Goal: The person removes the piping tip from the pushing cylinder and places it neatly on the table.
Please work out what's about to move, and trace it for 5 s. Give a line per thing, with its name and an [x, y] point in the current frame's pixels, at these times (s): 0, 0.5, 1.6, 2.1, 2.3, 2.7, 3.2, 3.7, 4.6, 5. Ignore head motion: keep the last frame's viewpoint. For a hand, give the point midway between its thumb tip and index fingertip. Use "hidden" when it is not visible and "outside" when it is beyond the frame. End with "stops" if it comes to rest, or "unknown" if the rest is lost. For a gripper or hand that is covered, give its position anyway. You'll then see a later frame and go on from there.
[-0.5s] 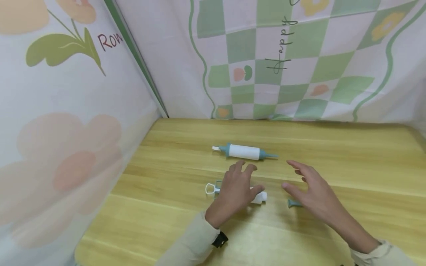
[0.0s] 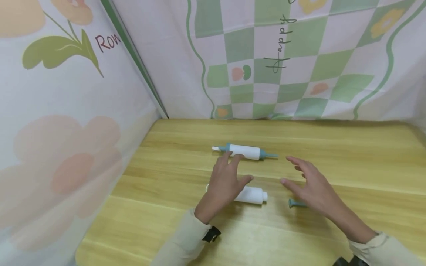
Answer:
left hand: [256, 168] [247, 160] [234, 150] [233, 149] [231, 149] [236, 149] [235, 148] [237, 150] [238, 153] [239, 154]
right hand: [292, 168] [288, 163] [287, 157] [287, 152] [286, 152] [287, 150] [284, 151] [277, 152] [270, 155] [272, 155]

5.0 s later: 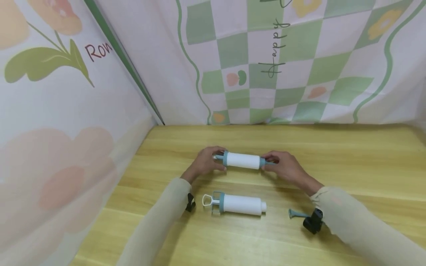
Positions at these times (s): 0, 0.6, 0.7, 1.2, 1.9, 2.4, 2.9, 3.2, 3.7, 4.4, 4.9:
white piping cylinder with teal plunger cap: [242, 160] [248, 162] [249, 162] [249, 165] [255, 173] [263, 182] [266, 188] [268, 191] [264, 190] stops
teal screw collar ring: [262, 163] [271, 164] [273, 165] [276, 167] [287, 174] [295, 185] [298, 192] [300, 194] [296, 192] [293, 193] [292, 192]
long teal piping tip: [270, 163] [280, 166] [282, 166] [288, 169] [300, 175] [311, 185] [313, 192] [315, 195] [310, 193] stops
left hand: [236, 160] [240, 161] [241, 161] [238, 165] [244, 173] [250, 182] [254, 188] [256, 190] [253, 189] [250, 189] [250, 187]
right hand: [269, 161] [278, 163] [279, 163] [283, 165] [294, 171] [305, 177] [306, 187] [308, 191] [305, 191] stops

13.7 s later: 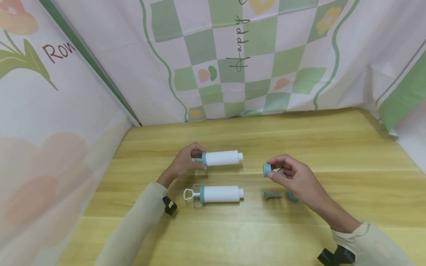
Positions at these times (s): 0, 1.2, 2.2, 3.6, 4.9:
teal screw collar ring: [267, 170] [266, 172] [263, 175] [265, 179] [256, 188]
long teal piping tip: [278, 171] [278, 175] [273, 178] hidden [263, 187]
left hand: [215, 160] [215, 161] [213, 153] [245, 172] [262, 188]
right hand: [276, 168] [276, 171] [274, 174] [278, 176] [268, 185]

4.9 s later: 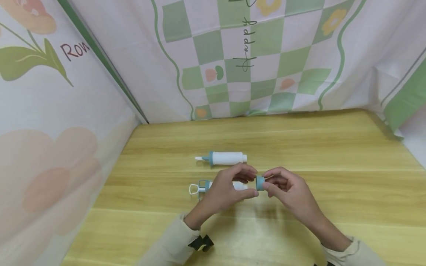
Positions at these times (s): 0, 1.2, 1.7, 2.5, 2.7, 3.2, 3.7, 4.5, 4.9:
long teal piping tip: [267, 183] [262, 181] [262, 181] [261, 183] [261, 184] [258, 185] [249, 183] stops

